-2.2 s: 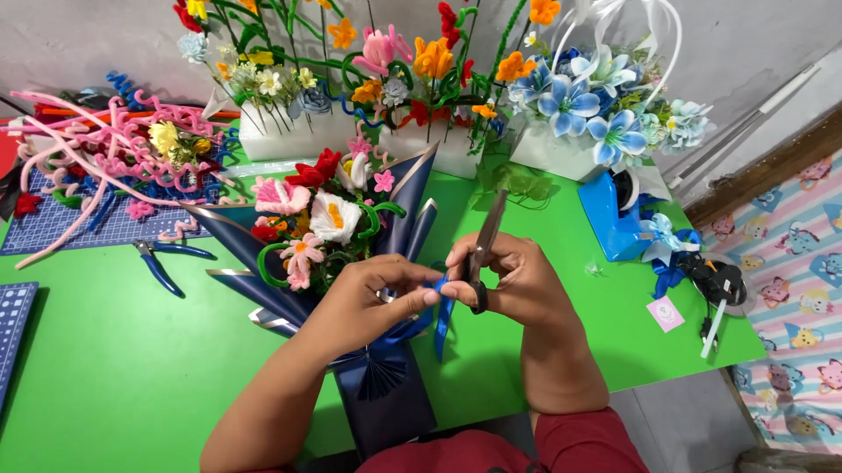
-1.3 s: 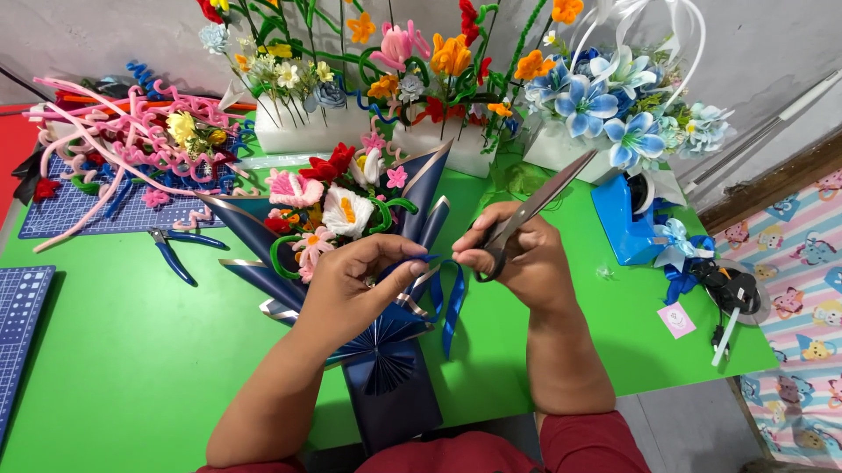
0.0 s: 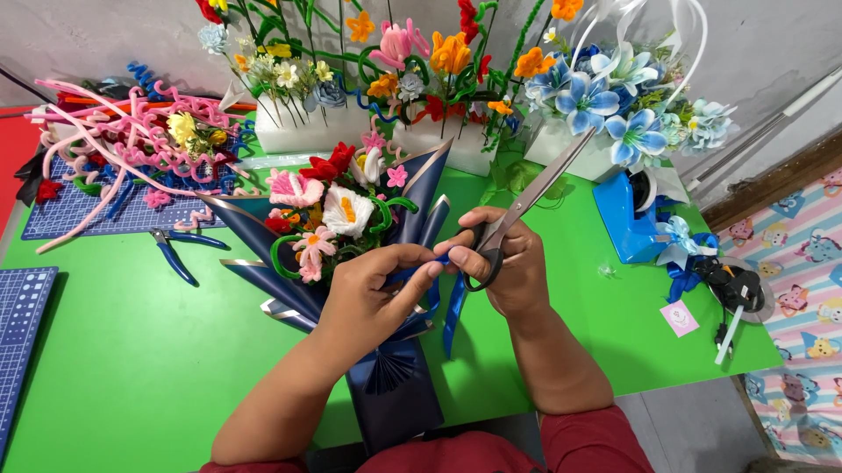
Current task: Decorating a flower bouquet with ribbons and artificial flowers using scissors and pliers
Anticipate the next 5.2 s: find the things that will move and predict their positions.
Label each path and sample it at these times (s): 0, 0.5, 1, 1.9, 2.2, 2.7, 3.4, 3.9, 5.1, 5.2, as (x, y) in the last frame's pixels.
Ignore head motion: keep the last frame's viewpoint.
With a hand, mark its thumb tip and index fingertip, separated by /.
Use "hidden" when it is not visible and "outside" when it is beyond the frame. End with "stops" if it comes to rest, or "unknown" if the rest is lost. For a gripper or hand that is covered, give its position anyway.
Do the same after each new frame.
black-handled scissors: (508, 221) (503, 218) (506, 222) (419, 288) (420, 289) (419, 283) (412, 287) (412, 285) (410, 286) (419, 279)
blue satin ribbon: (454, 297) (456, 298) (455, 298) (435, 292) (432, 292) (433, 297) (386, 264) (387, 264) (385, 262) (385, 257)
left hand: (435, 269)/(434, 254) (424, 256)/(434, 249) (431, 258)/(430, 248) (377, 241)/(377, 240) (377, 241)/(380, 243) (376, 240)/(378, 248) stops
right hand: (452, 251)/(466, 223) (446, 261)/(457, 219) (440, 253)/(460, 226) (402, 341)/(401, 279) (406, 341)/(403, 284) (398, 334)/(405, 285) (383, 322)/(401, 296) (382, 317)/(403, 296) (381, 315)/(403, 299) (384, 310)/(408, 297)

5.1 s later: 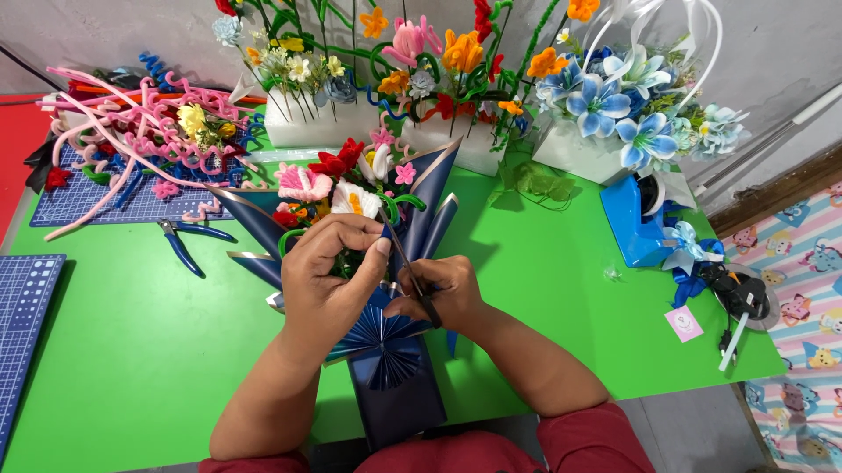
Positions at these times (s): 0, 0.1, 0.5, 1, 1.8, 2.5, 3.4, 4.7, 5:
black-handled scissors: (416, 282) (425, 276) (614, 192) (473, 218) (454, 247) (512, 235) (641, 176) (558, 201) (532, 218)
blue satin ribbon: (393, 258) (394, 253) (453, 288) (413, 272) (391, 260) (322, 256) (348, 258) (444, 259) (446, 249)
left hand: (379, 239)/(383, 248) (381, 240)/(385, 250) (382, 239)/(387, 236) (390, 241)/(407, 228) (349, 224)/(366, 215) (91, 223)/(84, 189) outside (442, 260)/(401, 258) (440, 261)/(408, 270)
right hand: (387, 311)/(408, 296) (390, 306)/(413, 294) (571, 205)/(577, 186) (404, 276)/(419, 232) (405, 313)/(414, 275) (501, 300)/(497, 276) (617, 219)/(617, 199) (497, 230)/(520, 205) (459, 264)/(484, 234)

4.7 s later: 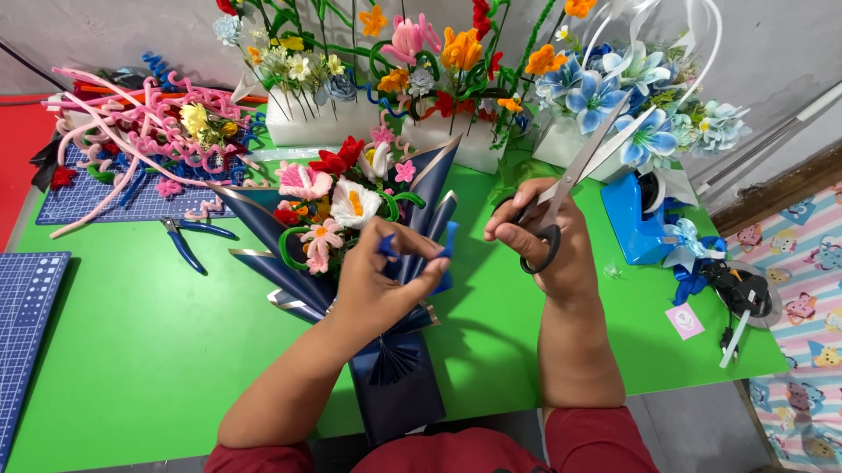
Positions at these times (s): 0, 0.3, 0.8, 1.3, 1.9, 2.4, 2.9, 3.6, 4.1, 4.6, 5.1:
black-handled scissors: (556, 198) (530, 215) (534, 219) (532, 220) (524, 223) (526, 224) (498, 236) (433, 279) (430, 279) stops
blue satin ribbon: (442, 256) (445, 247) (454, 248) (450, 264) (453, 270) (454, 269) (419, 264) (373, 299) stops
left hand: (441, 258)/(400, 255) (438, 258)/(407, 267) (442, 263)/(413, 278) (452, 262)/(409, 255) (454, 282)/(411, 257) (453, 285)/(410, 260) (428, 271)/(379, 258) (385, 257)/(327, 257) (394, 257)/(340, 253) (391, 257)/(332, 246) (384, 255)/(329, 243)
right hand: (496, 228)/(519, 203) (458, 262)/(483, 232) (462, 254)/(497, 229) (459, 259)/(493, 233) (458, 267)/(485, 238) (460, 268)/(485, 240) (457, 289)/(466, 248) (420, 336)/(430, 280) (419, 330)/(427, 278) (418, 329)/(424, 279) (410, 328)/(421, 286)

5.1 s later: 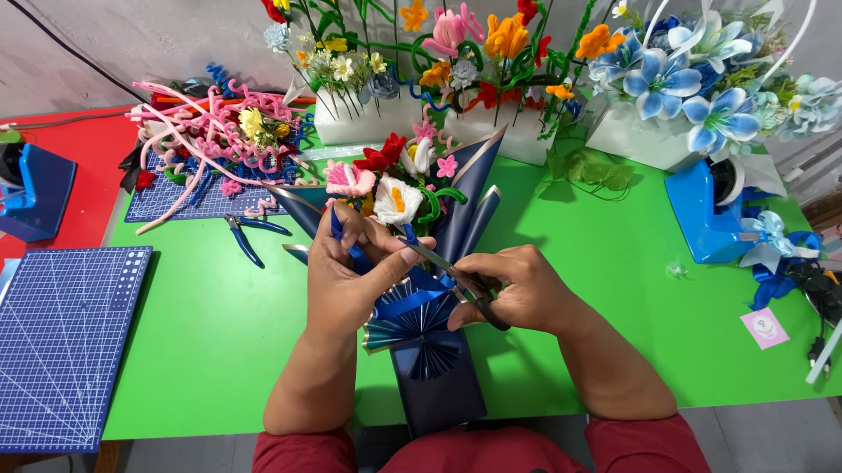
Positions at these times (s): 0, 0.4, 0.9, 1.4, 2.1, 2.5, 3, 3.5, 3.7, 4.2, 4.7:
black-handled scissors: (460, 279) (457, 278) (457, 277) (457, 278) (533, 240) outside (751, 320) (725, 339) (705, 328) (645, 360) (645, 360)
blue satin ribbon: (408, 300) (407, 300) (407, 300) (407, 301) (408, 297) (344, 305) (290, 364) (261, 388) (252, 392) (280, 420) (420, 322)
left hand: (418, 255)/(364, 242) (413, 255)/(360, 244) (413, 254)/(360, 244) (412, 254)/(357, 243) (399, 253)/(341, 244) (327, 275)/(277, 273) (170, 368)/(159, 367) (90, 434)/(110, 421) (89, 447)/(96, 438) (252, 396)/(192, 371) (427, 338)/(371, 332)
right hand: (445, 326)/(457, 285) (441, 321)/(457, 288) (441, 316)/(462, 290) (441, 314)/(465, 292) (498, 278)/(517, 263) outside (690, 324)/(737, 311) (702, 348)/(734, 363) (688, 344)/(712, 352) (601, 301)/(605, 287) (441, 343)/(467, 307)

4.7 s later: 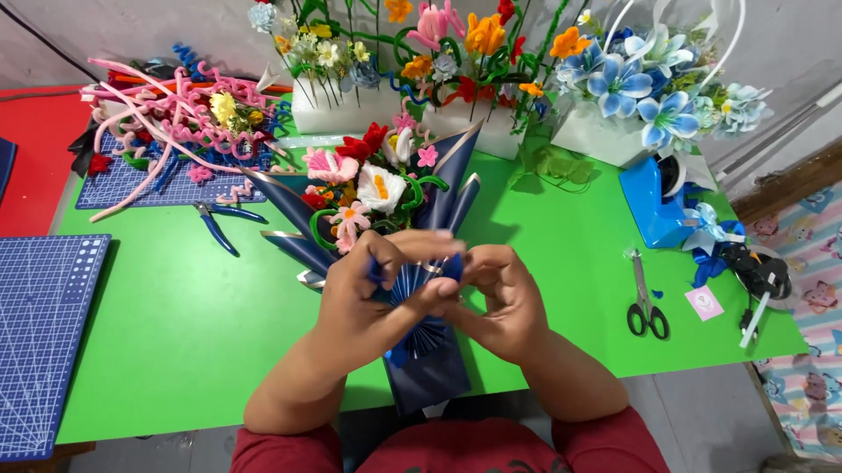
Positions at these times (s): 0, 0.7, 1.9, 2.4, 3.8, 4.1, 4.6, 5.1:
blue satin ribbon: (428, 282) (429, 305) (413, 305) (412, 305) (408, 312) (407, 312) (402, 299) (401, 287)
left hand: (443, 288)/(391, 284) (230, 338)/(238, 335) (362, 343)/(355, 333) (365, 340)/(349, 345) (363, 320)/(357, 308) (366, 320)/(363, 321) (361, 304)/(364, 312) (354, 301)/(360, 303)
right hand: (440, 309)/(466, 272) (605, 257)/(602, 248) (475, 306)/(471, 282) (455, 300)/(461, 291) (453, 294)/(452, 283) (452, 297)/(455, 298) (441, 292)/(438, 294) (438, 290)/(434, 290)

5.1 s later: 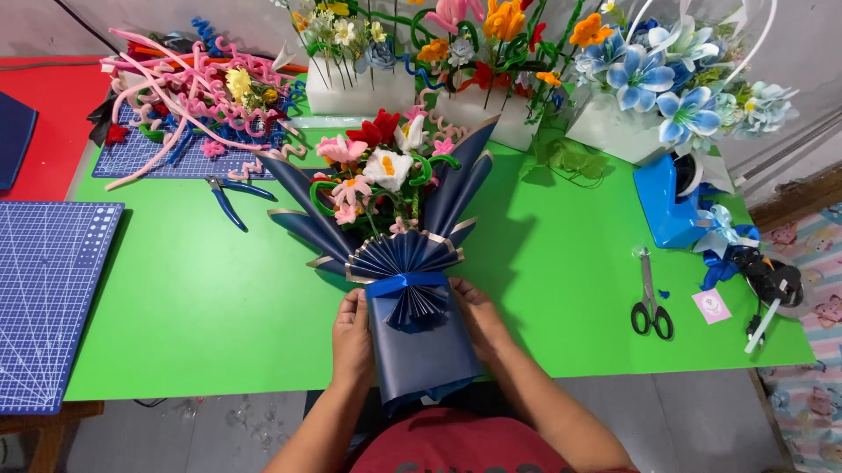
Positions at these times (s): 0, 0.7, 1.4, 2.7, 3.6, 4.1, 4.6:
blue satin ribbon: (407, 281) (408, 277) (404, 279) (424, 283) (465, 331) (417, 305) (386, 305)
bouquet in navy wrapping paper: (395, 239) (394, 236) (392, 235) (395, 240) (425, 223) (396, 240) (373, 240)
left hand: (360, 293)/(365, 294) (394, 302)/(390, 293) (395, 303)/(394, 297) (446, 286)/(415, 230) (400, 319)/(416, 279) (410, 309)/(390, 285) (363, 322)/(308, 311)
right hand: (443, 286)/(439, 286) (442, 285)/(436, 274) (482, 308)/(475, 293) (471, 290)/(460, 266) (508, 310)/(484, 279) (460, 299)/(423, 269) (419, 291)/(388, 267)

